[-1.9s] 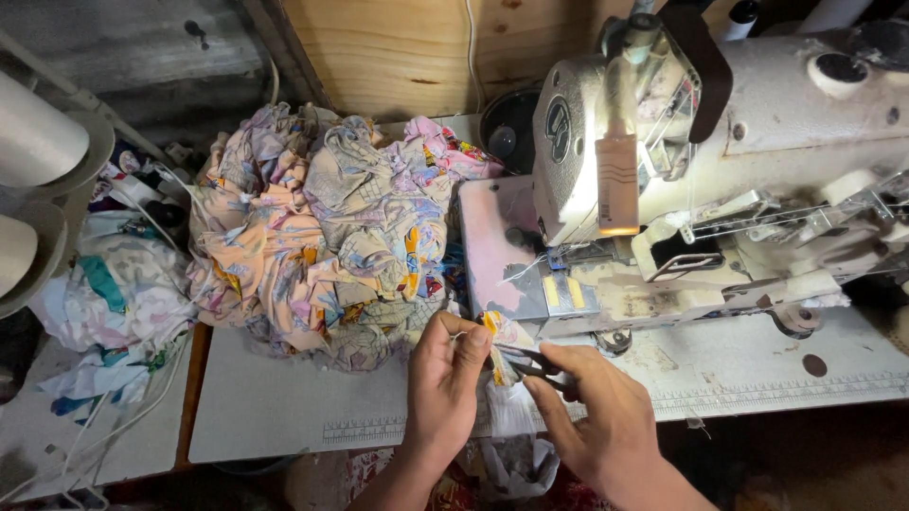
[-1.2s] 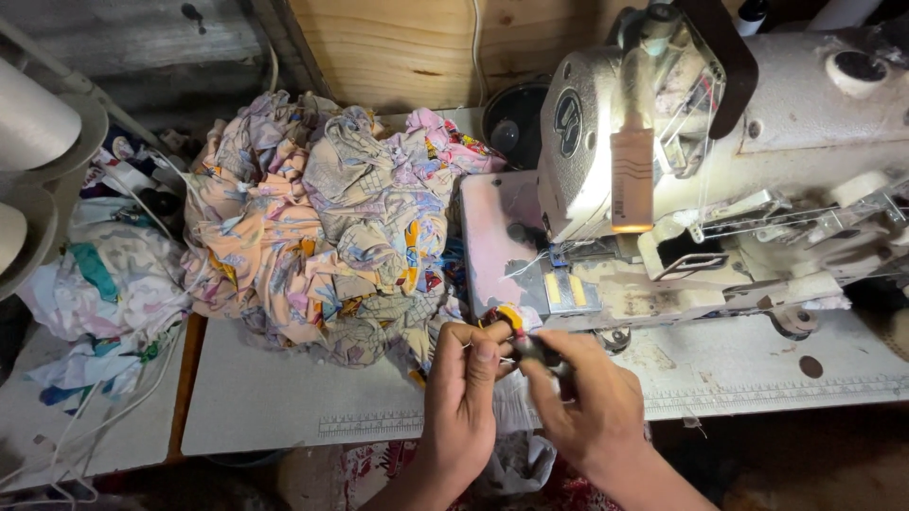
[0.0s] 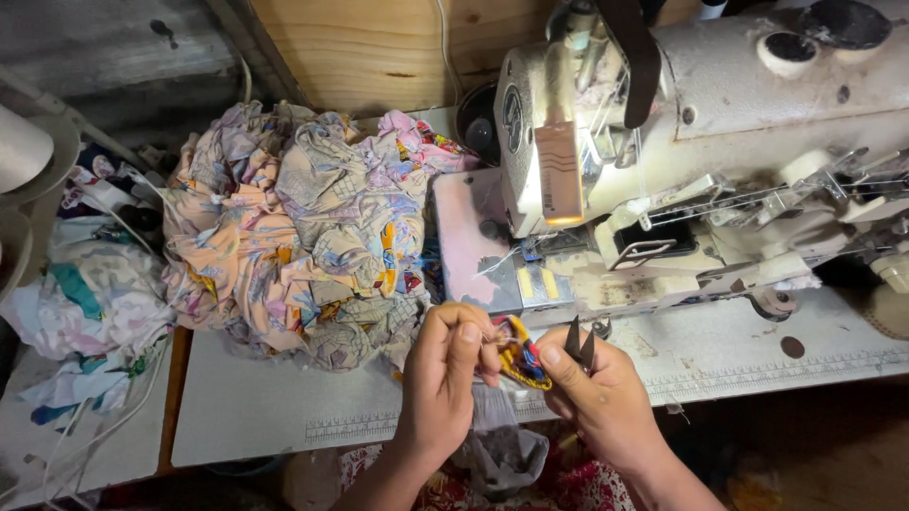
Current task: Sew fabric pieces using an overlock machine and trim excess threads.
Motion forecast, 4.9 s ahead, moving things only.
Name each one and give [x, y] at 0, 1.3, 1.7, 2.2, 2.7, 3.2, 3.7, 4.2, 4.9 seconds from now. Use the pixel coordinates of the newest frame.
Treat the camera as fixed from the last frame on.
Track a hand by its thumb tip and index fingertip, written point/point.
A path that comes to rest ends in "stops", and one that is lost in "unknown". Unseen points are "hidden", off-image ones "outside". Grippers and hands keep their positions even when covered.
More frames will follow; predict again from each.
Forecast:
red-handled thread snips: [579, 358] [559, 355] [690, 336] [734, 327] [734, 327] [715, 332] [565, 385] [480, 373] [586, 370]
pale printed garment with yellow hems: [476, 348] [451, 347] [426, 338] [363, 320] [360, 346] [402, 345] [403, 351] [395, 355] [410, 361]
left hand: [469, 329]/[490, 338] [520, 333]/[520, 343] [364, 286]/[376, 280] [294, 332]/[267, 324] [235, 200]/[230, 192] [471, 352]/[458, 342] [474, 378]/[465, 379] [472, 384]/[465, 388] [477, 474]/[479, 491]
right hand: [545, 349]/[540, 364] [540, 353]/[554, 348] [660, 344]/[682, 317] [456, 386]/[463, 315] [449, 419]/[466, 415] [687, 344]/[686, 317] [549, 390]/[553, 348] [477, 386]/[489, 368] [568, 361]/[585, 350]

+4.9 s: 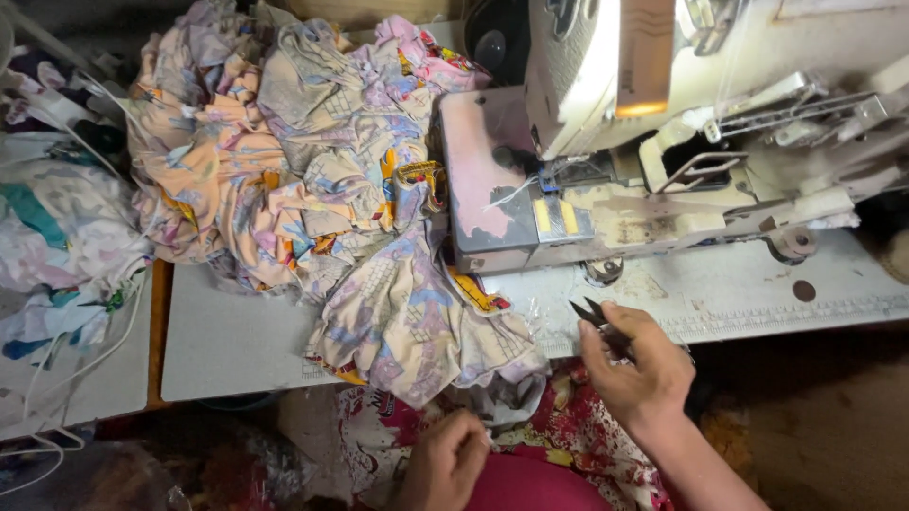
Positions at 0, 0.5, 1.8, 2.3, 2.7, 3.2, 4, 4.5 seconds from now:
red-handled thread snips: [609, 331] [628, 337] hidden [704, 296] stops
pale printed garment with yellow hems: [415, 315] [415, 315] [415, 315] [416, 327] [334, 364] [378, 278] [379, 279] [373, 273]
left hand: [485, 430]/[486, 447] [502, 385]/[505, 397] [527, 428]/[537, 354] [532, 430]/[504, 348] [311, 315]/[194, 261] [518, 383]/[509, 387] [454, 350]/[460, 369] [478, 388]/[478, 379]
right hand: [587, 319]/[606, 308] [607, 340]/[630, 317] [586, 395]/[584, 385] [618, 415]/[599, 378] [586, 490]/[579, 462] [550, 367]/[530, 385] [554, 346]/[530, 372] [518, 364]/[526, 396]

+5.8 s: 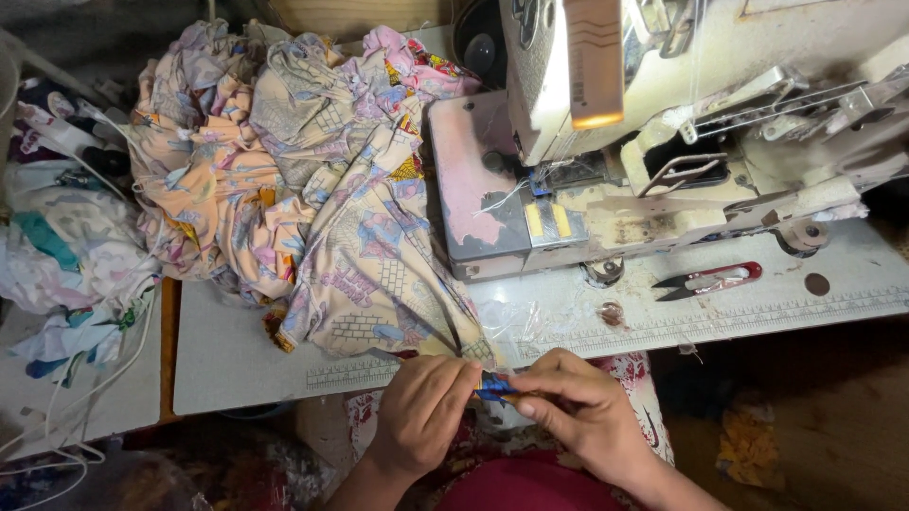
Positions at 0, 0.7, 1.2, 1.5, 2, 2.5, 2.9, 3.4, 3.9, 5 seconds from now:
pale printed garment with yellow hems: [378, 273] [382, 270] [367, 249] [378, 226] [390, 216] [381, 220] [372, 224] [420, 249] [367, 236] [381, 242]
left hand: [476, 387]/[475, 363] [485, 389]/[477, 367] [504, 190]/[503, 198] [516, 178]/[509, 180] [537, 157]/[534, 127] [527, 162]/[526, 125] [501, 147]/[511, 125] [501, 180]/[506, 171] [522, 221]/[511, 232] [525, 295]/[521, 259]
right hand: [521, 409]/[510, 380] [545, 369]/[539, 345] [541, 263]/[534, 307] [556, 251]/[545, 306] [566, 252]/[547, 305] [547, 262]/[565, 290] [534, 268]/[543, 244] [541, 275]/[540, 258] [533, 237]/[523, 240] [541, 271]/[539, 346]

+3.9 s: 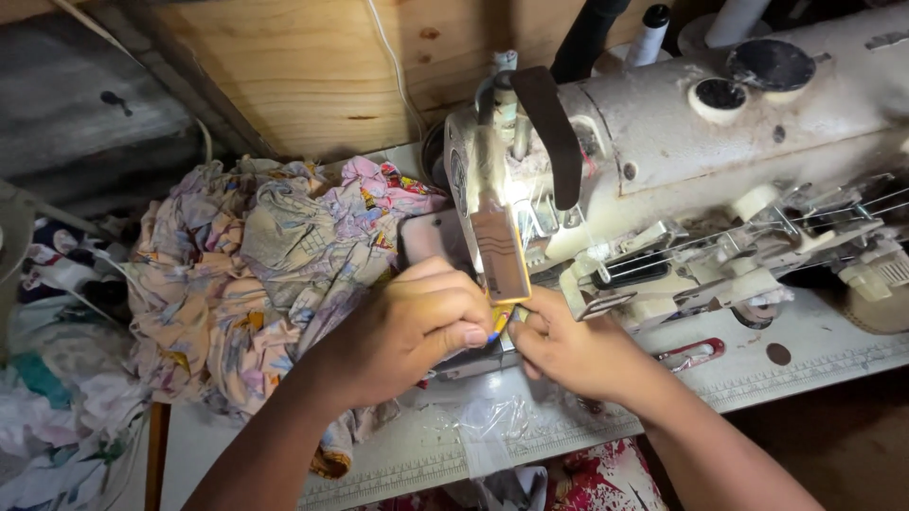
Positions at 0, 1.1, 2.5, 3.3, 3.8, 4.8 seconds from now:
pale printed garment with yellow hems: [355, 341] [364, 349] [381, 346] [382, 365] [350, 343] [353, 339]
left hand: [488, 331]/[481, 338] [501, 393]/[494, 359] [485, 346]/[462, 329] [443, 299]/[452, 286] [475, 349]/[478, 347] [495, 362]/[496, 349]
right hand: [508, 327]/[500, 330] [515, 365]/[522, 438] [496, 396]/[480, 391] [498, 357]/[497, 364] [500, 365]/[491, 359] [498, 419]/[499, 430]

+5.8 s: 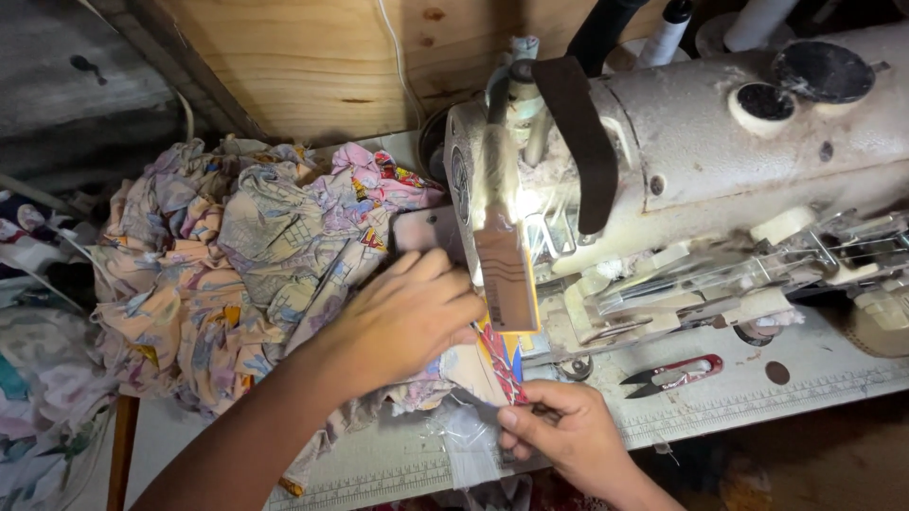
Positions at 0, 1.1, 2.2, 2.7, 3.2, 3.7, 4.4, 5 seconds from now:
red-handled thread snips: [673, 376] [673, 376] [673, 376] [673, 376] [673, 376] [679, 374] [505, 375] [537, 369]
pale printed garment with yellow hems: [384, 355] [351, 324] [354, 325] [364, 336] [358, 313] [370, 331] [377, 358] [370, 364]
left hand: [471, 342]/[463, 324] [490, 352]/[480, 359] [500, 355]/[485, 364] [502, 290]/[485, 288] [483, 260]/[466, 222] [421, 300]/[415, 306] [446, 397]/[452, 402] [462, 428]/[460, 435]
right hand: [501, 417]/[494, 413] [505, 393]/[497, 372] [524, 376]/[518, 340] unknown

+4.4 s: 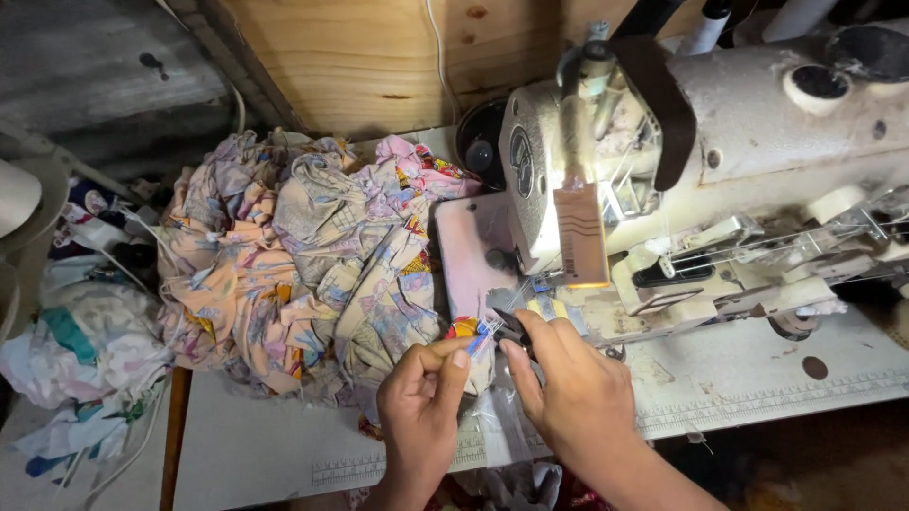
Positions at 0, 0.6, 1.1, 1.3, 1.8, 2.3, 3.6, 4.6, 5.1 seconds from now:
red-handled thread snips: [520, 334] [551, 330] [543, 371] [510, 382] [523, 388] [551, 373] [655, 344] stops
pale printed garment with yellow hems: [398, 319] [392, 324] [383, 318] [384, 318] [380, 321] [379, 316] [417, 313] [435, 413] [417, 393]
left hand: [462, 357]/[468, 364] [477, 385]/[476, 392] [461, 362]/[463, 367] [452, 369]/[454, 381] [463, 381]/[454, 400] [455, 354]/[472, 357] [372, 335]/[371, 323] [416, 325]/[416, 328] [436, 380]/[427, 410]
right hand: [509, 341]/[517, 313] [508, 336]/[514, 354] [519, 380]/[529, 341] [495, 392]/[511, 358] [493, 389]/[502, 362] [521, 386]/[538, 336] [574, 390]/[585, 359] [542, 395]/[543, 425] [523, 381]/[530, 407]

